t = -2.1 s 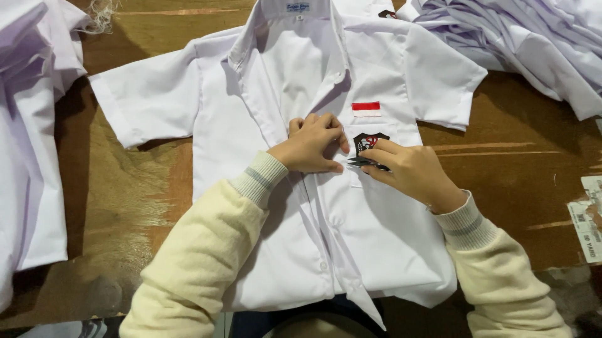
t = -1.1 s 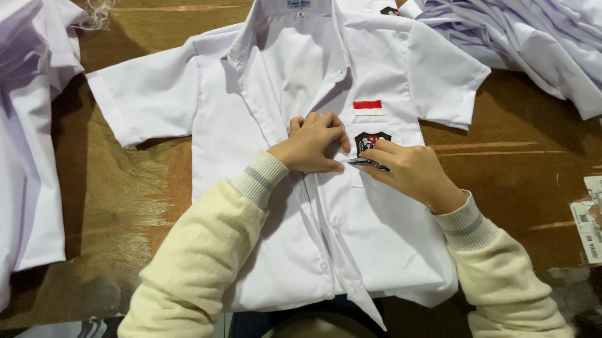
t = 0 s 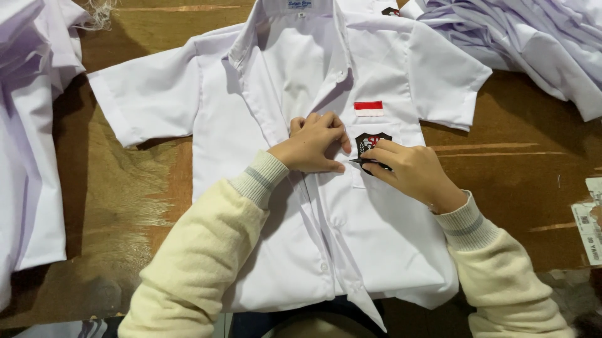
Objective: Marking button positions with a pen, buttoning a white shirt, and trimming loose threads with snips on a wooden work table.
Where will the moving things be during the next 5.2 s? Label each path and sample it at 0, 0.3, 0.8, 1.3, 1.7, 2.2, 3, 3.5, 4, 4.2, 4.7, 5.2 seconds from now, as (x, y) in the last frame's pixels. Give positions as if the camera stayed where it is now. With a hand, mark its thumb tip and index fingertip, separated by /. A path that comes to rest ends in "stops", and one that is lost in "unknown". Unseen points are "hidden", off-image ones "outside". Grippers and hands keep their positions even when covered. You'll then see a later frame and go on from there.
purple and black thread snips: (369, 161) (373, 160) (405, 134) (416, 123) (461, 106) (500, 115) (514, 149) (514, 149) (514, 149) (514, 149) (506, 131) (538, 100)
left hand: (344, 173)/(341, 152) (345, 172)/(340, 153) (352, 167)/(341, 151) (336, 153)/(340, 154) (342, 151)/(341, 152) (327, 120)/(337, 106) (302, 108)/(306, 72) (306, 117)/(305, 65) (317, 117)/(308, 62) (314, 116)/(309, 61) (303, 116)/(309, 62) (302, 115)/(310, 65)
right hand: (367, 167)/(369, 160) (367, 165)/(368, 154) (391, 137)/(395, 124) (405, 124)/(412, 114) (454, 106)/(460, 102) (492, 119)/(507, 117) (453, 110)/(470, 116) (473, 101)/(486, 102) (470, 102)/(481, 101) (472, 102)/(483, 100) (484, 134)/(514, 125) (530, 101)/(531, 98)

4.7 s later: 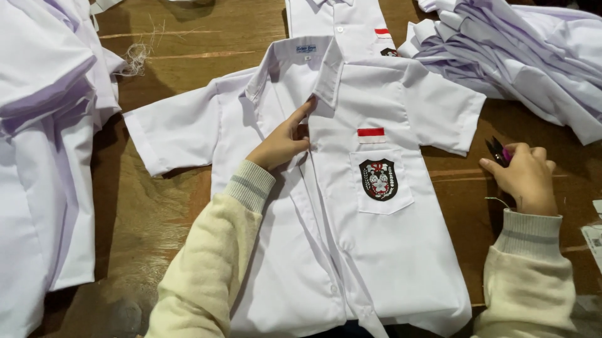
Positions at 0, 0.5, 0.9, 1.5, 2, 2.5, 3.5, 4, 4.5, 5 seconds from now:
purple and black thread snips: (503, 155) (527, 128) (360, 152) (338, 145) (340, 144) (344, 140) (348, 137) (344, 140) stops
left hand: (310, 145)/(315, 98) (309, 144)/(315, 100) (313, 145)/(314, 105) (320, 153)/(314, 111) (322, 155)/(316, 108) (324, 150)/(330, 129) (321, 148)/(327, 118) stops
right hand: (483, 159)/(512, 150) (522, 128)/(522, 125) (346, 157)/(353, 146) (321, 148)/(327, 144) (327, 143)/(330, 140) (331, 137)/(334, 138) (335, 144)/(335, 127) (336, 141)/(333, 133) stops

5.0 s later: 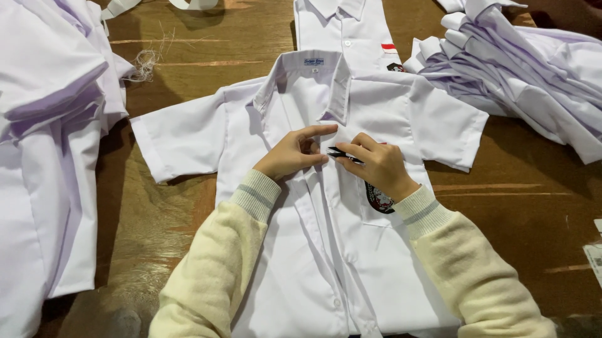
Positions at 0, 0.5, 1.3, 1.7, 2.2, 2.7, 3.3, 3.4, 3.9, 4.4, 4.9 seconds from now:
purple and black thread snips: (348, 155) (354, 149) (353, 149) (353, 151) (356, 146) (358, 144) (360, 143) (359, 146) (359, 147) (350, 155) (350, 155)
left hand: (326, 161)/(334, 128) (323, 154)/(334, 126) (327, 156)/(335, 132) (328, 157)/(332, 128) (342, 167)/(342, 137) (337, 167)/(338, 149) (338, 159)/(335, 153) (336, 160)/(334, 153) (335, 157)/(332, 150) stops
right hand: (341, 154)/(338, 146) (342, 152)/(343, 140) (338, 149)/(340, 151) (334, 153)/(336, 151) (341, 145)/(341, 147) (343, 144)/(345, 146) (357, 141)/(351, 136) (354, 143)/(347, 136) (353, 144)/(352, 139) (341, 155)/(344, 148) (341, 154)/(343, 149)

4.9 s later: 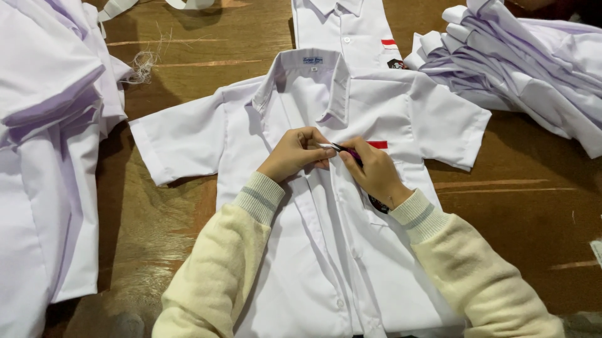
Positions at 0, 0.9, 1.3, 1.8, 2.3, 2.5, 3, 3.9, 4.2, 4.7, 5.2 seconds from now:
left hand: (333, 154)/(330, 147) (332, 157)/(330, 148) (333, 157)/(330, 148) (333, 158)/(330, 148) (333, 157)/(331, 148) (333, 157)/(330, 148) (333, 158)/(330, 148) (333, 157)/(331, 147) (332, 154)/(330, 134) stops

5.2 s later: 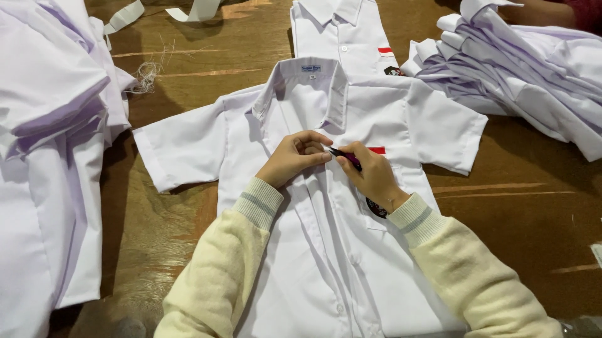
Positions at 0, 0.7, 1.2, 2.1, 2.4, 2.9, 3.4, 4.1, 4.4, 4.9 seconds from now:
purple and black thread snips: (347, 157) (348, 157) (356, 151) (346, 157) (346, 156) (346, 157) (349, 156) (447, 114) (520, 111) (459, 103)
left hand: (329, 159)/(329, 143) (330, 159)/(329, 145) (329, 155)/(330, 143) (328, 156)/(330, 143) (328, 155)/(330, 143) (328, 156)/(331, 143) (328, 156)/(331, 143) (326, 157)/(332, 130) (324, 143)/(333, 134) (323, 147)/(332, 133)
right hand: (339, 158)/(343, 153) (342, 157)/(343, 153) (347, 152)/(352, 141) (342, 161)/(345, 149) (342, 160)/(344, 149) (343, 159)/(345, 151) (345, 155)/(345, 150) (479, 99)/(445, 93) (544, 91)/(526, 107) (484, 78)/(451, 78)

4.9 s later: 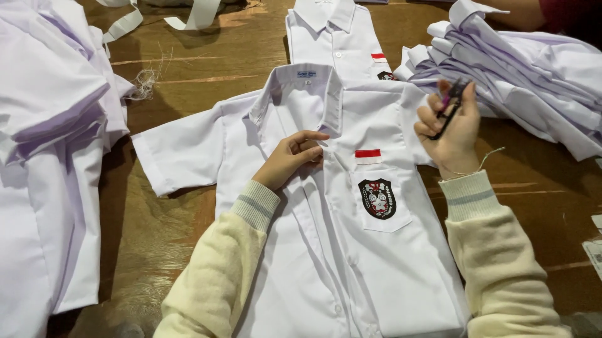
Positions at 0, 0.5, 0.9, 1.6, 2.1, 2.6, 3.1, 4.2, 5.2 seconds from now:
purple and black thread snips: (449, 106) (364, 145) (346, 155) (346, 154) (348, 149) (354, 147) stops
left hand: (319, 150)/(327, 137) (327, 158)/(327, 143) (327, 159)/(325, 142) (321, 152)/(325, 141) (310, 142)/(317, 137) (272, 105)/(268, 97) (202, 85)/(165, 77) (338, 203)/(330, 201) (328, 145)/(319, 142)
right hand: (472, 82)/(441, 82) (372, 122)/(343, 132) (320, 173)/(335, 148) (337, 163)/(332, 144) (343, 165)/(335, 143) (340, 163)/(338, 142) (339, 161)/(337, 142) (340, 161)/(341, 141) (340, 158)/(342, 139)

